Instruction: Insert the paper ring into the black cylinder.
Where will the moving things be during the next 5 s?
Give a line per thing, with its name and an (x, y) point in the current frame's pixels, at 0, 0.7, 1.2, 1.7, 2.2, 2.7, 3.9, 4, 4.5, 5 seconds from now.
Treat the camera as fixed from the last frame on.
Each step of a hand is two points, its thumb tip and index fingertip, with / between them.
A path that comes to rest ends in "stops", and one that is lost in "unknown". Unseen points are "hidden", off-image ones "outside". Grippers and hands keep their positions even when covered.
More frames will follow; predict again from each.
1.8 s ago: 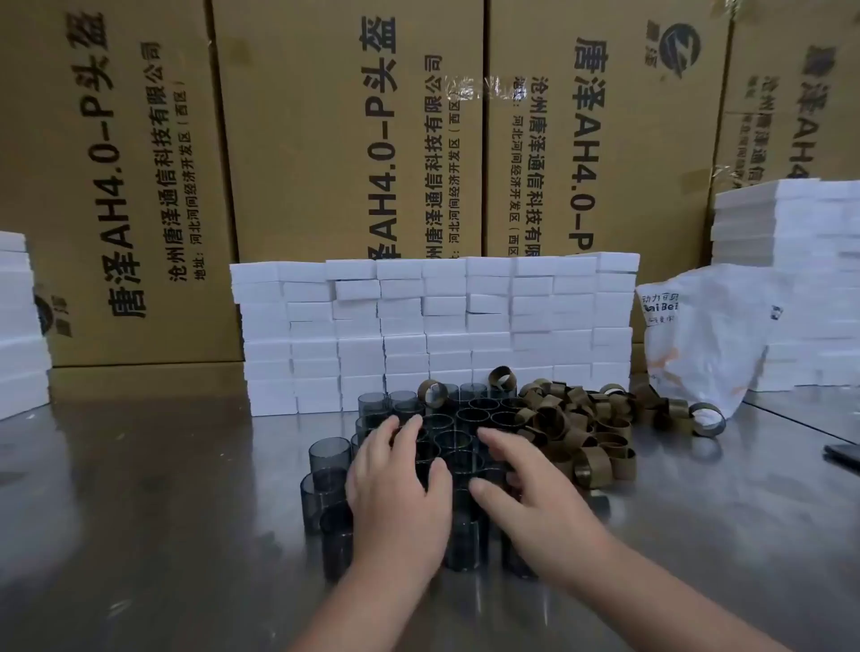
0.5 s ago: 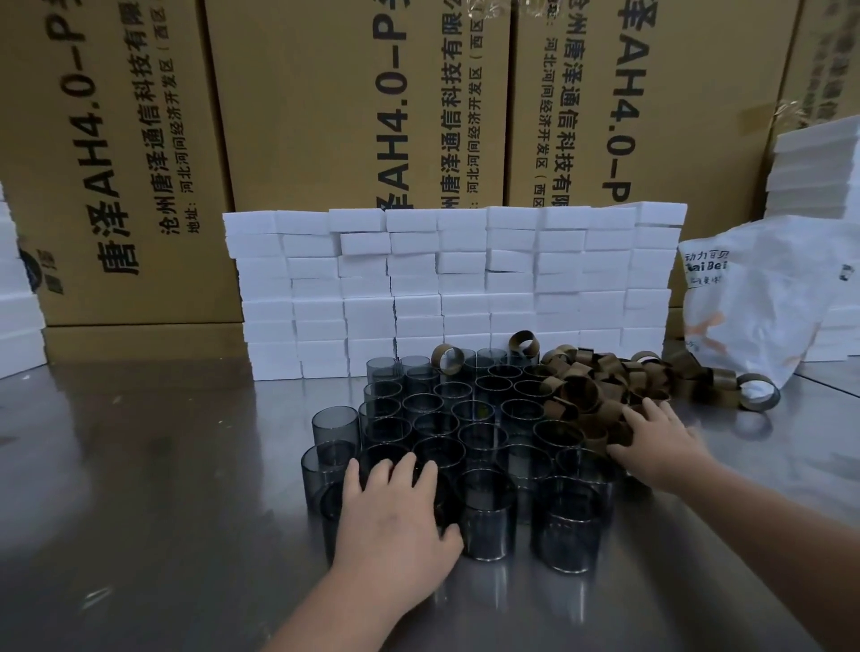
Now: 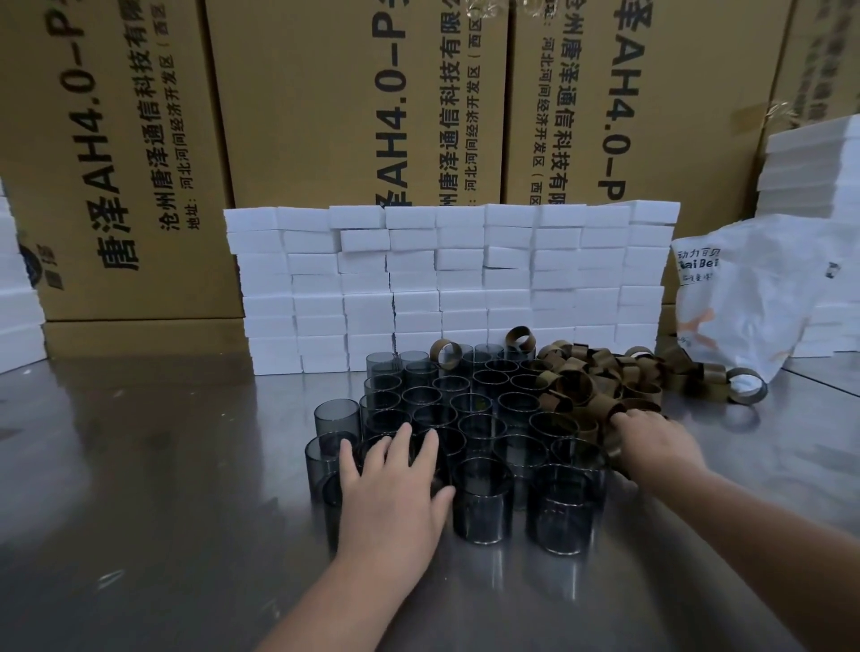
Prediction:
dark translucent cylinder: hidden (435, 460) (455, 464) (450, 473) (452, 465) (473, 465) (449, 453) stops
brown paper ring: (634, 414) (540, 453) (502, 509) (486, 518) (480, 480) (495, 486) (453, 462) stops
left hand: (450, 468)/(431, 409) (416, 442)/(395, 403) (437, 461)/(438, 423) (437, 457)/(445, 427) (454, 463)/(438, 413) (492, 492)/(437, 416) (428, 458)/(422, 410) (426, 456)/(420, 413) (422, 449)/(423, 414) (429, 439)/(427, 422)
right hand: (623, 445)/(611, 428) (526, 436)/(513, 397) (497, 501)/(491, 441) (497, 509)/(467, 456) (483, 462)/(463, 433) (500, 479)/(476, 441) (451, 501)/(455, 447) (451, 495)/(457, 435) (457, 486)/(468, 421) (463, 481)/(459, 445)

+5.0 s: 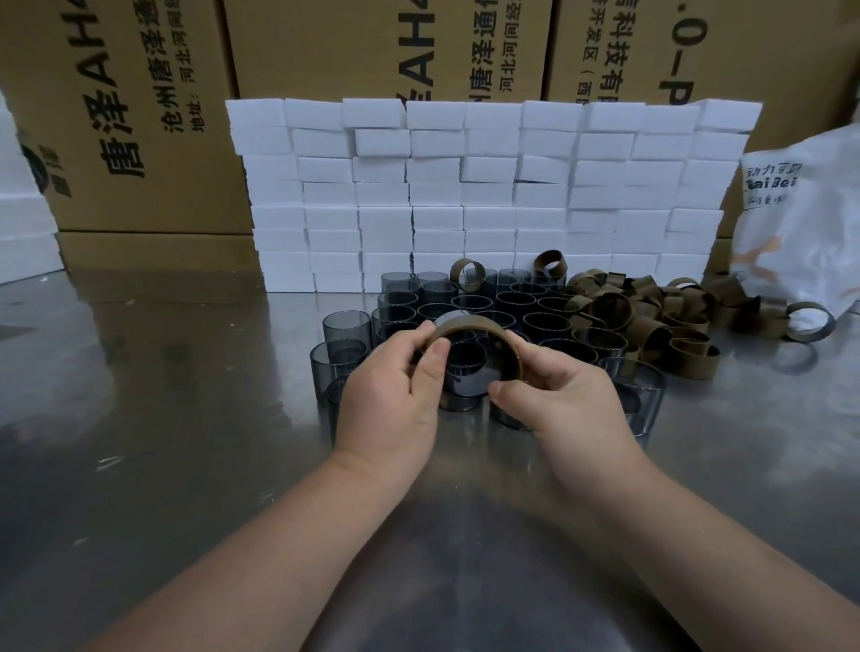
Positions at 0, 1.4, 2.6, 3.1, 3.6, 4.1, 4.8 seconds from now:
dark translucent cylinder: (472, 355) (485, 382) (477, 411) (478, 414) (476, 415) stops
brown paper ring: (474, 356) (485, 374) (477, 398) stops
left hand: (445, 332)/(444, 323) (446, 342)/(460, 321) (437, 351)/(456, 384) (453, 359)/(451, 395) (460, 354)/(446, 395) (459, 353)/(455, 399) (455, 360)/(470, 413)
right hand: (482, 387)/(480, 340) (512, 344)/(459, 343) (495, 353)/(475, 384) (495, 357)/(480, 392) (486, 362)/(480, 396) stops

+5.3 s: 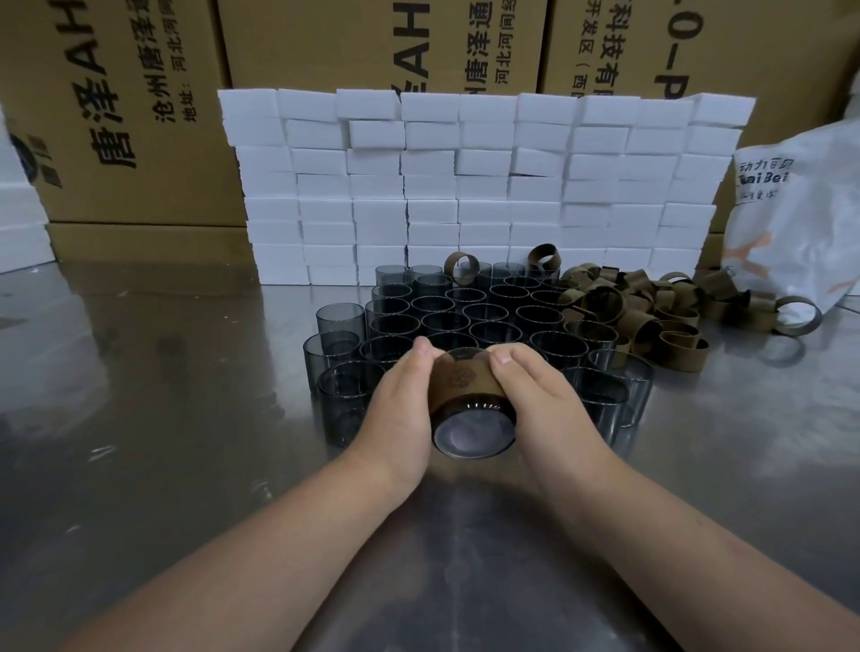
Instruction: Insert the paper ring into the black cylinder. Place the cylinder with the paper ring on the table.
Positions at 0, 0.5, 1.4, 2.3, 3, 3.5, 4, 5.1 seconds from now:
dark translucent cylinder: (470, 402) (474, 399) (462, 394) (427, 381) stops
brown paper ring: (469, 386) (476, 405) (473, 412) hidden hidden hidden hidden hidden
dark translucent cylinder: hidden hidden (520, 393) (496, 346) (504, 380) (493, 379) (497, 382) (483, 346)
brown paper ring: (683, 351) (683, 351) (683, 351) (683, 351) (683, 351) (691, 339) (697, 330) (506, 382)
left hand: (434, 329)/(469, 370) (507, 420)/(483, 375) (461, 395)/(464, 370) (491, 410)/(476, 356) (530, 433)/(486, 354) (520, 427)/(476, 351) (534, 430)/(493, 353) (509, 398)/(449, 299)
right hand: (483, 346)/(466, 372) (493, 364)/(469, 357) (511, 378)/(494, 337) (523, 338)/(510, 328) (719, 299)/(708, 284) (647, 362)/(679, 327) (718, 332)/(723, 334) (544, 360)/(512, 296)

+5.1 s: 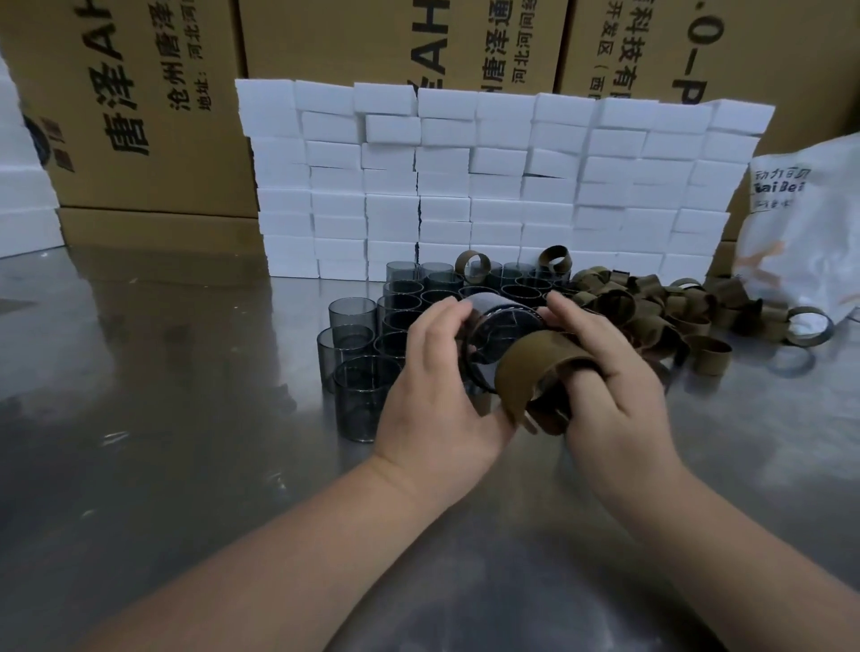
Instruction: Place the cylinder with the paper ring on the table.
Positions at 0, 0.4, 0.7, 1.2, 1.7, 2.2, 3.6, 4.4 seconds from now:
dark translucent cylinder: (503, 344) (524, 339) (516, 335) (500, 335) (499, 336) (514, 329) (516, 335) (504, 349)
brown paper ring: (546, 379) (548, 372) (536, 369) (500, 348) (495, 349) (511, 343) (517, 342) (507, 344)
left hand: (527, 398)/(469, 296) (555, 409)/(503, 286) (520, 368)/(478, 282) (466, 343)/(461, 291) (461, 344)/(464, 297) (476, 332)/(490, 296) (469, 331)/(487, 301) (473, 322)/(492, 322)
right hand: (565, 361)/(536, 295) (571, 362)/(540, 295) (551, 361)/(526, 292) (482, 395)/(519, 290) (476, 402)/(524, 284) (514, 389)/(536, 286) (522, 374)/(541, 284) (522, 367)/(535, 298)

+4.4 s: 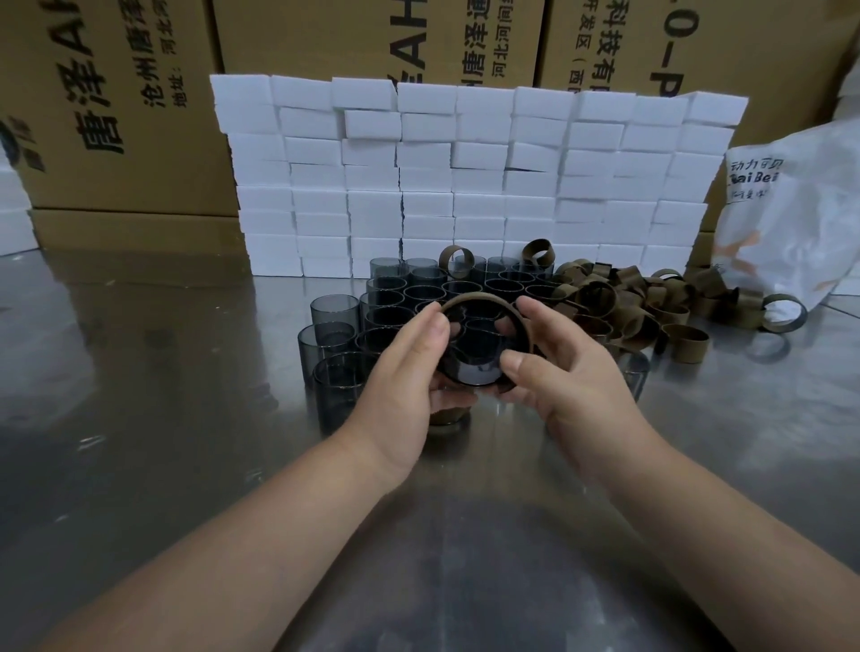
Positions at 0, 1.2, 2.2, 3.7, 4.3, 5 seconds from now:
dark translucent cylinder: (446, 409) (446, 409) hidden hidden hidden (459, 391)
dark translucent cylinder: (481, 341) (478, 344) (476, 386) (486, 400) (500, 391) (509, 383)
brown paper ring: (481, 336) (478, 339) (476, 375) (483, 398) (494, 398) (505, 397)
left hand: (449, 315)/(471, 315) (431, 310)/(482, 332) (459, 370)/(467, 350) (485, 358)/(459, 383) (463, 344)/(498, 334) (475, 377)/(486, 366)
right hand: (498, 359)/(511, 290) (517, 335)/(482, 345) (473, 389)/(470, 315) (484, 383)/(486, 375) (502, 363)/(517, 376) (471, 370)/(462, 360)

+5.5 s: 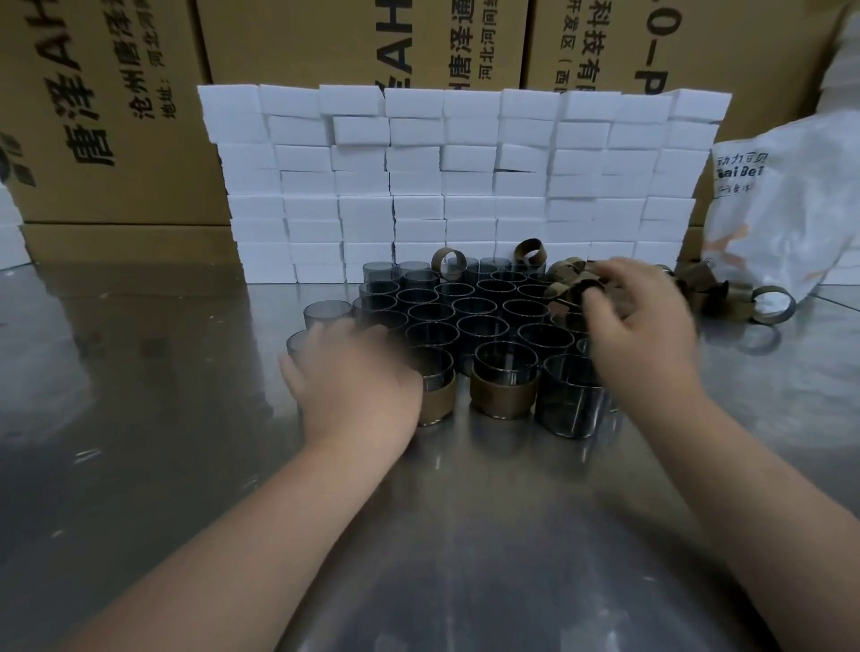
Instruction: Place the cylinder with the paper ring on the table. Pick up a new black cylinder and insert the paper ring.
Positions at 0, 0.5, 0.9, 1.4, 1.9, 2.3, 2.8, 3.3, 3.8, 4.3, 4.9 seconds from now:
dark translucent cylinder: (341, 389) (341, 381) (401, 344) (416, 351) (411, 347) (405, 346) (409, 345) (429, 355) (480, 329) (467, 326) (465, 328)
brown paper ring: (671, 337) (671, 337) (664, 328) (656, 319) (680, 302) (481, 251) (437, 383) (462, 387) (486, 354) (459, 341) (458, 336)
left hand: (397, 358)/(383, 327) (377, 373)/(371, 343) (411, 320)/(385, 299) (433, 332)/(411, 311) (428, 327)/(410, 300) (405, 320)/(395, 287) (389, 302)/(396, 297) (381, 299)/(435, 308) (501, 381)/(451, 282) (441, 339)/(441, 281) (431, 320)/(440, 286)
right hand: (592, 286)/(592, 263) (659, 340)/(662, 316) (632, 340)/(654, 305) (643, 338)/(669, 328) (698, 317)/(691, 310) (526, 259)/(544, 223) (480, 366)/(467, 283) (460, 362)/(445, 315) (505, 357)/(499, 289) (485, 371)/(488, 293) (487, 368)/(482, 295)

